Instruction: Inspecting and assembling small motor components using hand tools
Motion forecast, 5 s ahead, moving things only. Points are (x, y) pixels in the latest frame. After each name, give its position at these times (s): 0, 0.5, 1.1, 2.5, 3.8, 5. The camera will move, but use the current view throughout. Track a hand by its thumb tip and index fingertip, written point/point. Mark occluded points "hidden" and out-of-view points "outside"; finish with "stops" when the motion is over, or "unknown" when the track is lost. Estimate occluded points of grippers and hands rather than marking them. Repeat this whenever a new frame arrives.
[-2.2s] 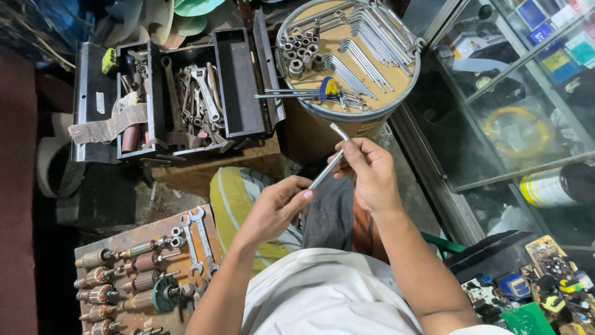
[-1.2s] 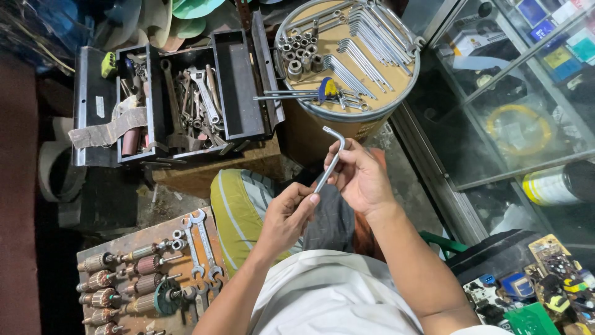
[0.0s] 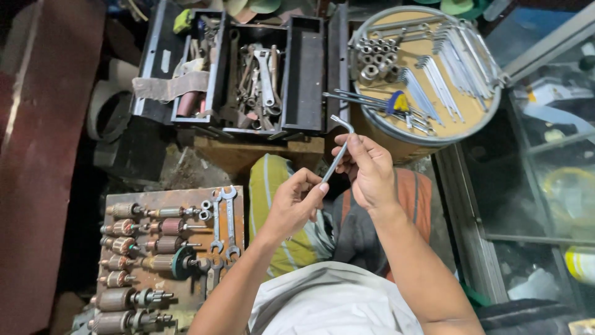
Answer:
large silver L-shaped Torx key: (330, 171) (231, 166) (207, 133) (298, 161) (328, 203) (327, 191)
small folded sandpaper scrap: (193, 66) (193, 66) (192, 70) (308, 129) (348, 177) (381, 180)
left hand: (323, 187)/(324, 186) (229, 149)/(235, 147) (205, 115)/(208, 113) (305, 144)/(307, 138) (344, 178)/(341, 182) (333, 171)/(338, 157)
right hand: (353, 139)/(341, 139) (230, 137)/(221, 127) (198, 76)/(191, 67) (313, 141)/(322, 143) (358, 187)/(355, 176) (377, 185)/(376, 168)

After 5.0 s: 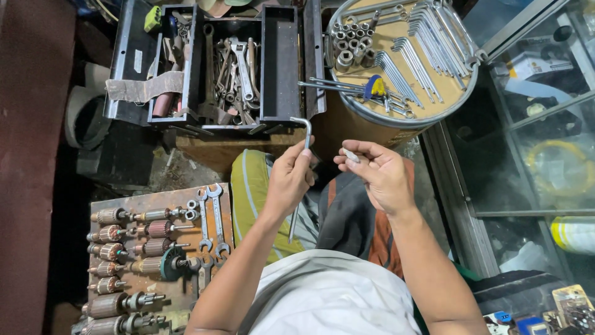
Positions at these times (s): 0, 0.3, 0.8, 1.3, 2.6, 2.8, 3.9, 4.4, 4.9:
large silver L-shaped Torx key: (301, 174) (311, 180) (317, 185) (325, 190) stops
small folded sandpaper scrap: (351, 155) (332, 160) (331, 158) (346, 163) (339, 158) (339, 158) (344, 155) (346, 168) (339, 157)
left hand: (305, 153)/(310, 139) (320, 168)/(323, 150) (328, 173)/(333, 158) (337, 177)/(344, 164) (331, 179)/(337, 167) stops
right hand: (348, 162)/(346, 145) (335, 160)/(337, 147) (331, 158)/(335, 154) (351, 155)/(352, 156) (339, 156)/(346, 157) (341, 156)/(349, 158) (347, 155)/(353, 154) (347, 166)/(346, 161) (345, 160)/(338, 157)

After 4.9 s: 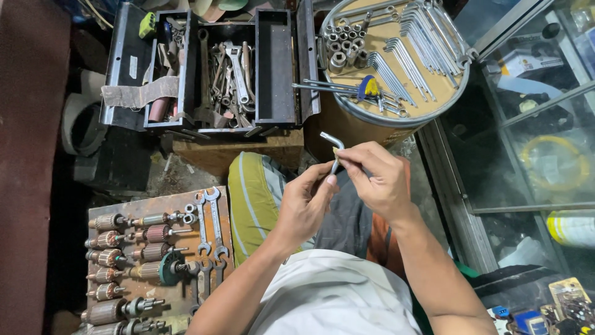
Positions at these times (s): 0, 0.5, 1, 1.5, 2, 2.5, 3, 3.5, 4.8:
small folded sandpaper scrap: (337, 154) (334, 155) (333, 157) (337, 152) (335, 157) (336, 158) (333, 159) (332, 159) (334, 165)

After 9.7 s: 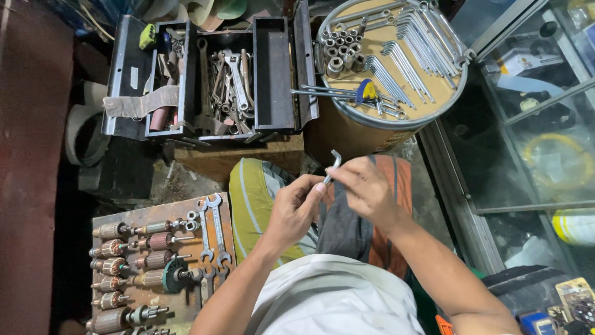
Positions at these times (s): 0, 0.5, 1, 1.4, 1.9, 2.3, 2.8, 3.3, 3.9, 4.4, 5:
large silver L-shaped Torx key: (316, 195) (314, 189) (288, 178) (254, 165) (226, 160) (208, 160) (193, 167) (207, 148) (298, 161) (350, 178) (340, 197)
small folded sandpaper scrap: (329, 171) (332, 159) (298, 152) (260, 134) (233, 107) (256, 90) hidden hidden hidden hidden hidden
left hand: (322, 185)/(332, 188) (321, 182)/(325, 180) (293, 170)/(295, 169) (261, 157)/(265, 155) (227, 150)/(231, 147) (208, 147)/(212, 144) (181, 148)/(188, 144) (190, 139)/(194, 133) (250, 133)/(261, 132) (303, 154)/(314, 138) (313, 166)/(312, 148)
right hand: (345, 172)/(327, 171) (348, 160)/(329, 157) (316, 156)/(296, 150) (276, 133)/(259, 130) (245, 110)/(230, 107) (262, 89)/(254, 87) (190, 102)/(183, 94) (236, 167)/(230, 166) (321, 179)/(309, 183) (370, 192)/(356, 201) (347, 192)/(336, 201)

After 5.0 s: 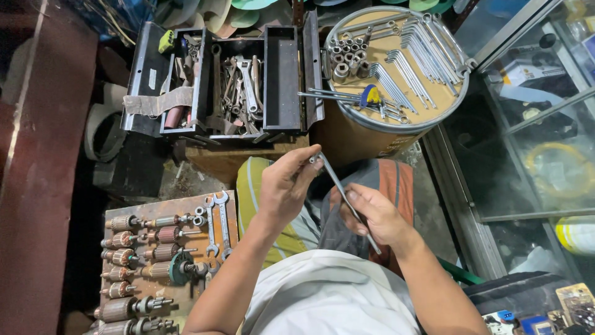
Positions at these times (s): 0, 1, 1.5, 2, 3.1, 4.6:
large silver L-shaped Torx key: (344, 195) (342, 174) (328, 180) (322, 180) (372, 154) (360, 163)
left hand: (319, 164)/(319, 148) (319, 176)/(317, 170) (327, 175)/(322, 166) (319, 159)/(319, 153) (325, 168)/(320, 160) (338, 136)/(356, 144)
right hand: (351, 191)/(339, 200) (354, 164)/(356, 151) (321, 191)/(321, 178) (317, 202)/(314, 195) (377, 149)/(373, 141) (356, 157)/(352, 152)

